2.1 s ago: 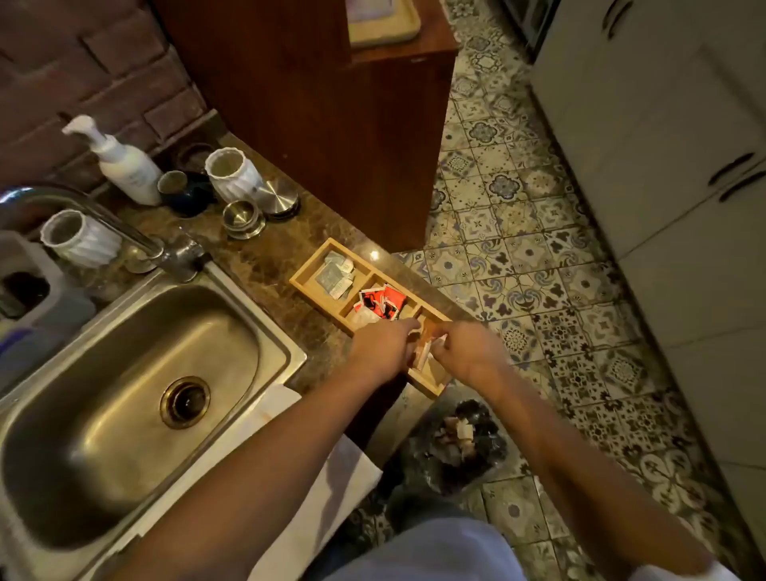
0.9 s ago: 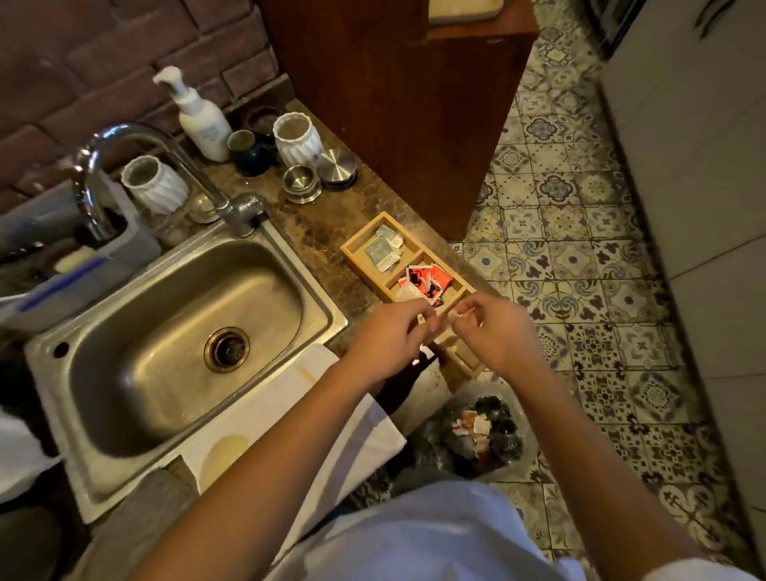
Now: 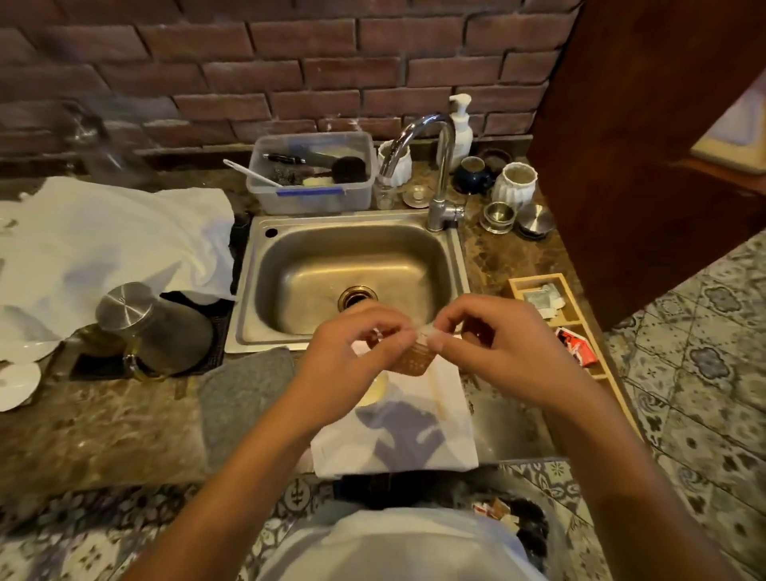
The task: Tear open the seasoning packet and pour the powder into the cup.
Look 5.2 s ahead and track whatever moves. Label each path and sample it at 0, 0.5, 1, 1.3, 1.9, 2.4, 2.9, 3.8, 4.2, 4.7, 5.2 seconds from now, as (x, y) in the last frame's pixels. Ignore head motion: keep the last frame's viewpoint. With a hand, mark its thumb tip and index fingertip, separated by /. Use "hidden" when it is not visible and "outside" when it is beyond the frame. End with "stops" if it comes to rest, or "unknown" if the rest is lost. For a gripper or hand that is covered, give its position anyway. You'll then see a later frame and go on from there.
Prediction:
orange and white seasoning packet: (413, 353) (333, 345) (320, 319) (317, 328) (314, 339) (308, 346) (314, 349) (312, 343) stops
left hand: (411, 335)/(418, 331) (328, 321)/(334, 319) (310, 311)/(316, 311) (313, 314)/(320, 312) (313, 322)/(322, 332) (309, 323)/(318, 334) (315, 324)/(321, 333) (314, 322)/(323, 330) (318, 317)/(326, 327) (317, 319)/(328, 326) (318, 329)/(326, 331)
right hand: (433, 337)/(434, 335) (353, 318)/(346, 319) (338, 313)/(336, 311) (327, 325)/(326, 322) (325, 314)/(322, 313) (322, 330)/(321, 328) (326, 325)/(324, 324) (329, 329)/(328, 328) (328, 322)/(328, 323) (332, 322)/(332, 318) (329, 337)/(331, 340)

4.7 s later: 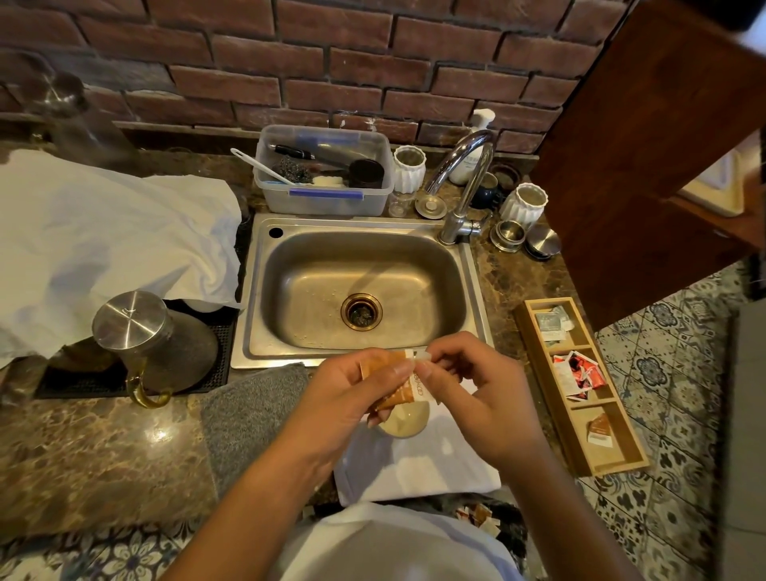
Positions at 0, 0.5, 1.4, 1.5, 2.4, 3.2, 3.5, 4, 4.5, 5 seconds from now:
orange and white seasoning packet: (395, 377) (387, 378) (376, 373) (374, 374) (375, 361) (384, 370) (384, 373) (386, 377) (382, 370) (378, 367)
left hand: (412, 364)/(416, 368) (398, 368)/(405, 370) (388, 372)/(384, 390) (388, 370)/(387, 387) (390, 364)/(395, 376) (403, 372)/(405, 390) (402, 376)/(402, 399) (399, 393)/(404, 410) (403, 380)/(406, 402) (393, 379)/(400, 398)
right hand: (421, 365)/(420, 359) (410, 378)/(414, 381) (396, 385)/(399, 388) (395, 381)/(395, 389) (397, 377)/(401, 375) (412, 384)/(405, 385) (409, 395)/(408, 399) (407, 403)/(404, 406) (413, 389)/(403, 388) (402, 393)/(401, 399)

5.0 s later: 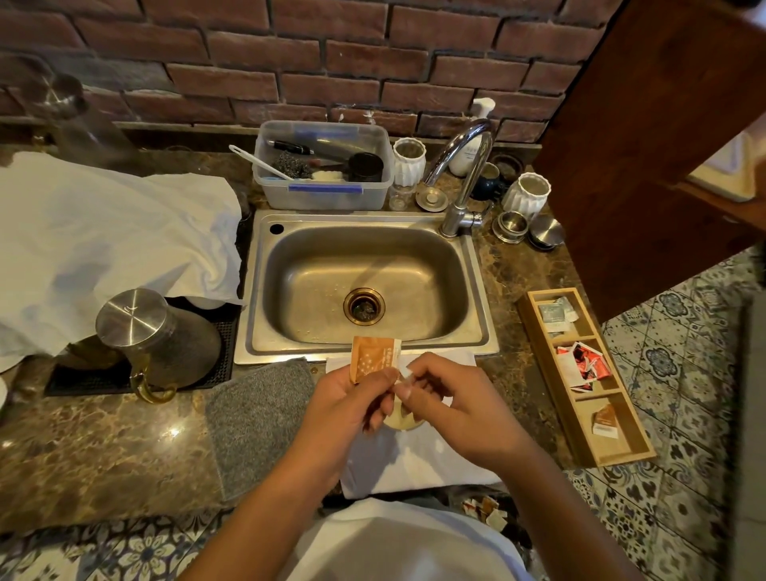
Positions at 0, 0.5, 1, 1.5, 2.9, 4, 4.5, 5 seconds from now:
orange and white seasoning packet: (376, 359) (378, 358) (364, 350) (359, 343) (362, 348) (393, 372) (414, 391) (402, 419)
small white torn packet strip: hidden hidden (477, 343) (452, 346) (492, 412) hidden hidden (495, 403)
left hand: (390, 371)/(397, 390) (393, 373)/(394, 396) (383, 362)/(385, 379) (375, 350)/(385, 367) (376, 359)/(385, 374) (404, 382)/(399, 404) (403, 376)/(412, 392) (388, 400)/(391, 426)
right hand: (399, 385)/(399, 391) (405, 386)/(402, 394) (451, 342)/(442, 348) (450, 354)/(438, 370) (483, 416)/(486, 437) (409, 371)/(392, 359) (423, 374)/(424, 382) (406, 399)/(416, 426)

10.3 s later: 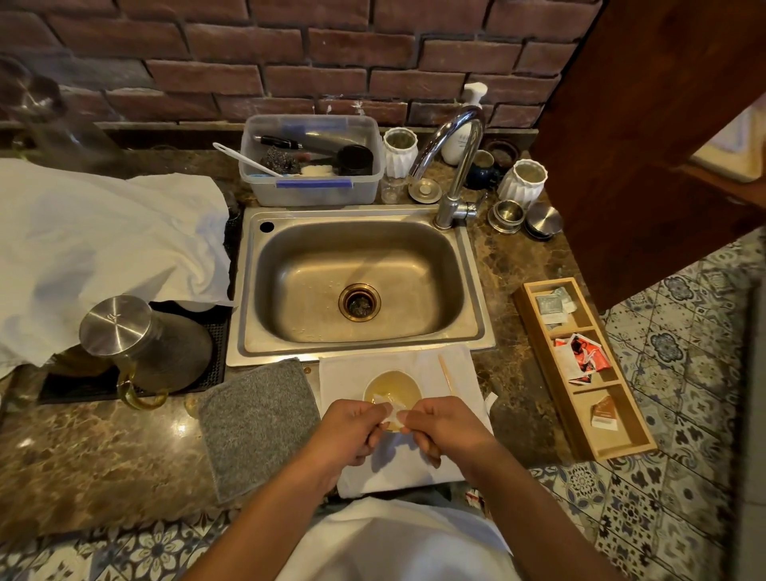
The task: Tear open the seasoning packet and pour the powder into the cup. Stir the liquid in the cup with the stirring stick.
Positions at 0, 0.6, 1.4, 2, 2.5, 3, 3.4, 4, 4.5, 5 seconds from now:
orange and white seasoning packet: (391, 412) (399, 417) (392, 417) (394, 411) (402, 419) (479, 397) (525, 410) (519, 418) (520, 419) (512, 419)
left hand: (389, 405)/(383, 433) (391, 411)/(383, 438) (385, 411)/(383, 436) (386, 409)/(384, 434) (392, 404)/(397, 435) (466, 402)/(472, 417) (513, 412)/(514, 429) (511, 416)/(504, 426) (512, 415)/(498, 413) (503, 397)/(490, 388)
right hand: (401, 413)/(407, 435) (407, 406)/(407, 429) (401, 419)/(401, 439) (403, 408)/(398, 431) (407, 410)/(409, 432) (484, 400)/(492, 419) (529, 419)/(532, 444) (523, 428)/(527, 451) (518, 426)/(530, 450) (516, 400)/(522, 418)

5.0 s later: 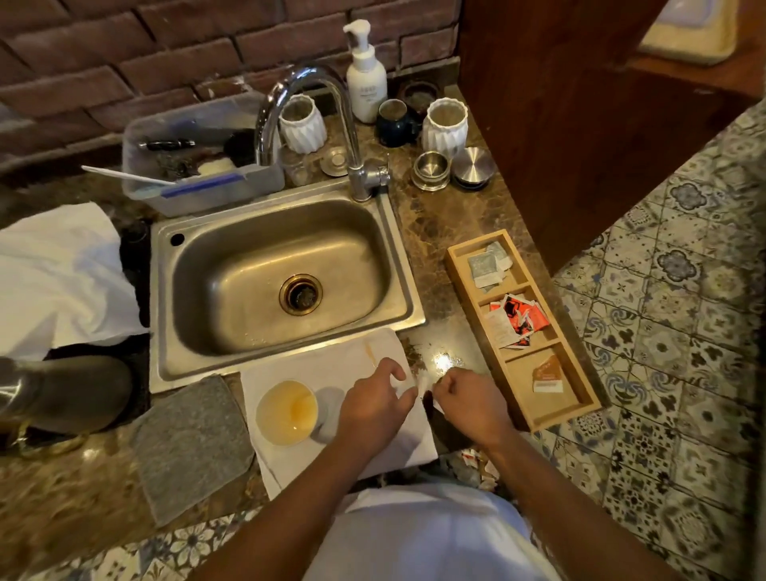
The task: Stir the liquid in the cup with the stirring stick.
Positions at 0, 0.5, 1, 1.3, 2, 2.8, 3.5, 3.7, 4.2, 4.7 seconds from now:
wooden stirring stick: (372, 356) (372, 356) (372, 356) (371, 368) (341, 377) (305, 381) (275, 416) (295, 416) (301, 409) (302, 419)
left hand: (415, 384)/(401, 377) (279, 398)/(277, 410) (261, 418)/(261, 448) (261, 418)/(260, 449) stops
right hand: (437, 382)/(445, 400) (371, 370)/(383, 359) (374, 379)/(383, 371) (369, 383)/(381, 378) (331, 368)/(313, 348) (288, 392)/(281, 368) (266, 394)/(260, 406) (294, 377)/(288, 412) (301, 387)/(328, 385) (309, 420)/(328, 411)

